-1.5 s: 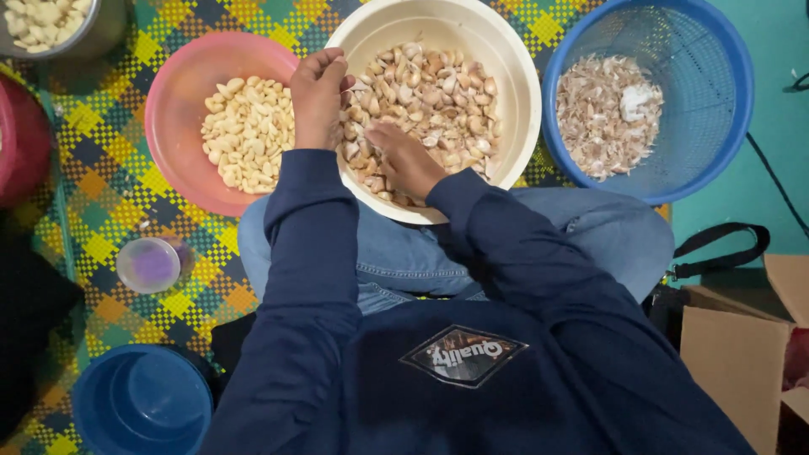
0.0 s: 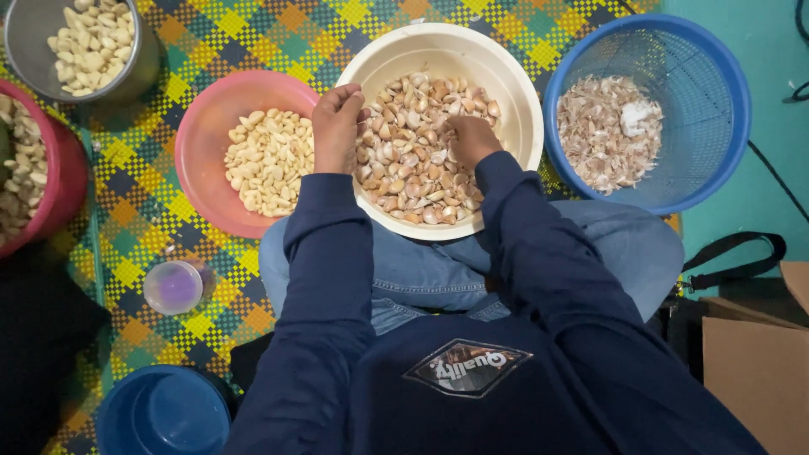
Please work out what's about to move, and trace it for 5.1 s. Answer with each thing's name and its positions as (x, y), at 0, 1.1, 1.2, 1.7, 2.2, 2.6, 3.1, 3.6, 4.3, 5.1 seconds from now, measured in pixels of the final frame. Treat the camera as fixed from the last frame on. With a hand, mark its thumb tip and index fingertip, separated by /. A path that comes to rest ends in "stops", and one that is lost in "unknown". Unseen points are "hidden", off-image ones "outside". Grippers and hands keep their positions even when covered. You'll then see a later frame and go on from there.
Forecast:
right hand: (455, 135)/(442, 132) (481, 97)/(478, 88) (480, 110)/(475, 104) (491, 113)/(497, 118) (476, 131)/(482, 133) (478, 106)/(481, 116) (481, 104)/(487, 108) (483, 110)/(491, 117) (451, 121)/(472, 119) (403, 145)/(398, 131)

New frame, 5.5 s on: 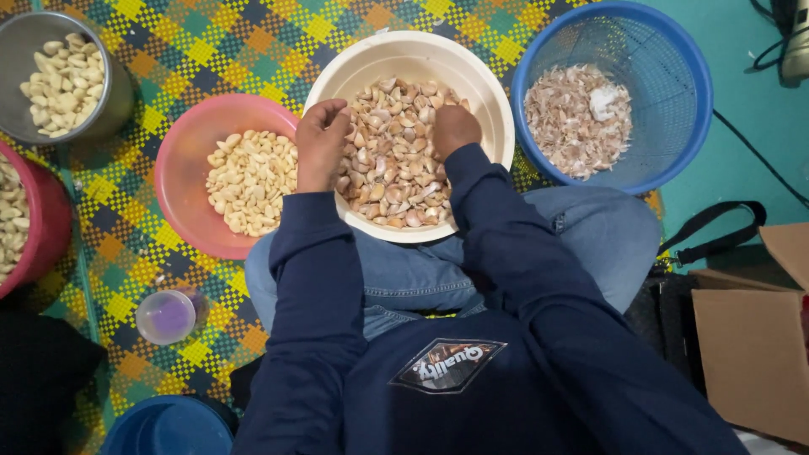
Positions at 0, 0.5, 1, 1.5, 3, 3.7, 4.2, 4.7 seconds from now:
left hand: (344, 111)/(342, 102) (348, 116)/(346, 106) (354, 117)/(350, 105) (362, 116)/(360, 106) (424, 151)/(415, 139) (419, 153)/(410, 146) (420, 150)/(414, 150) (426, 153)/(426, 152)
right hand: (439, 124)/(442, 124) (444, 132)/(448, 131) (448, 134)/(452, 131) (431, 116)/(433, 110) (443, 153)/(427, 132) (426, 157)/(423, 135) (427, 155)/(425, 139) (432, 159)/(426, 151)

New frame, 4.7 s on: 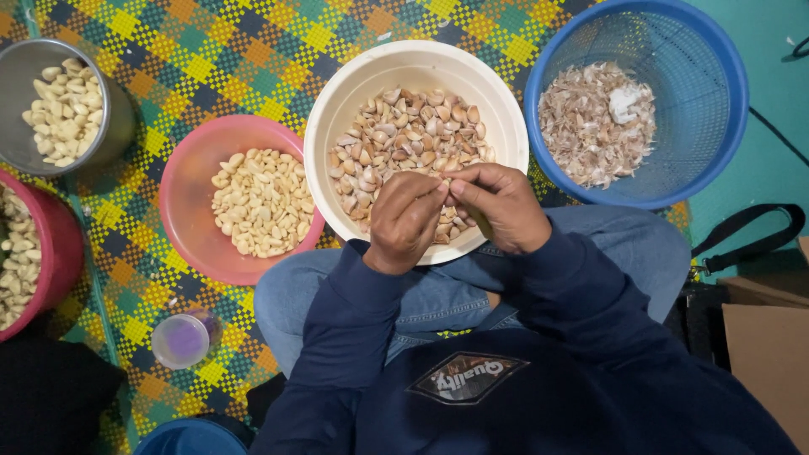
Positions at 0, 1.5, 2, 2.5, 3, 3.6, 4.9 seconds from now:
left hand: (448, 190)/(448, 190) (433, 189)/(427, 168) (432, 190)/(425, 169) (432, 190)/(426, 172) (437, 194)/(427, 175) (443, 193)/(431, 175) (431, 196)/(421, 177)
right hand: (453, 186)/(446, 177) (452, 201)/(449, 170) (443, 203)/(445, 176) (442, 203)/(444, 177) (446, 202)/(445, 182) (445, 197)/(444, 183) (530, 129)/(524, 131)

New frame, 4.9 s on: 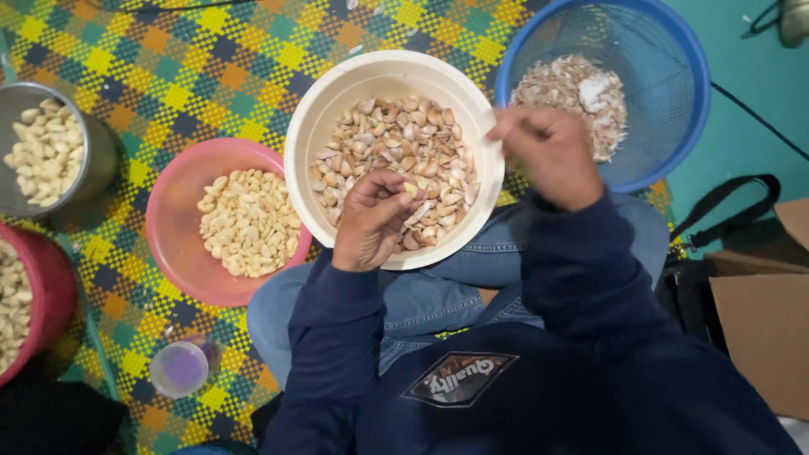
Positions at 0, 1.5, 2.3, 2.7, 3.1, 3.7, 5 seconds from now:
left hand: (409, 197)/(399, 179) (400, 187)/(388, 164) (397, 183)/(394, 169) (401, 183)/(397, 170) stops
right hand: (497, 122)/(492, 125) (526, 118)/(515, 100) (439, 189)/(418, 162) (422, 197)/(408, 173) (419, 195)/(404, 174) (434, 188)/(420, 168) (422, 191)/(407, 172)

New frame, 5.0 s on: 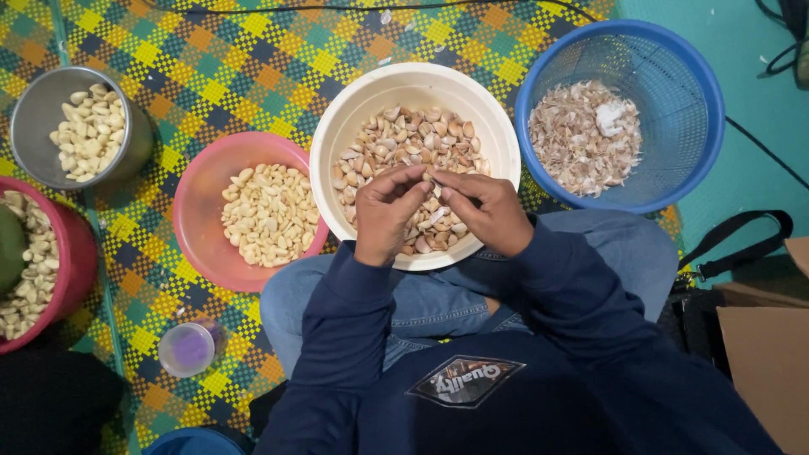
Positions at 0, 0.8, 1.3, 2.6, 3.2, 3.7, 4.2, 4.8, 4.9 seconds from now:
left hand: (427, 185)/(420, 168) (424, 179)/(414, 164) (423, 178)/(417, 165) (414, 175)/(407, 159) (423, 179)/(410, 165) stops

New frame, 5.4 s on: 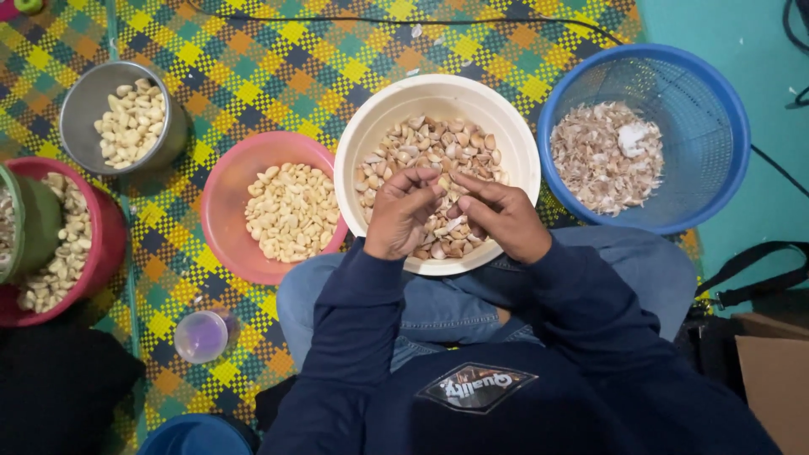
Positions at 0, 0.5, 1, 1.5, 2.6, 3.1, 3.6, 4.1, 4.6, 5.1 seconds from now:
garlic clove: (442, 183) (440, 181) (442, 177) hidden (400, 155) (409, 161) (434, 169) (449, 182) stops
small paring knife: hidden hidden hidden hidden (674, 112) (615, 127) (470, 186) hidden hidden hidden
left hand: (441, 189)/(433, 173) (438, 184)/(431, 170) (442, 179)/(436, 165) (406, 163)/(402, 153) (398, 161)/(392, 148) (406, 167)/(400, 154) (428, 175)/(426, 162) (441, 175)/(439, 166) (452, 179)/(443, 167) (452, 182)/(440, 173)
right hand: (463, 202)/(455, 173) (458, 206)/(448, 177) (459, 193)/(452, 166) (732, 91)/(703, 130) (668, 109)/(665, 94) (603, 123)/(615, 91) (472, 190)/(461, 167) (459, 195)/(449, 170) stops

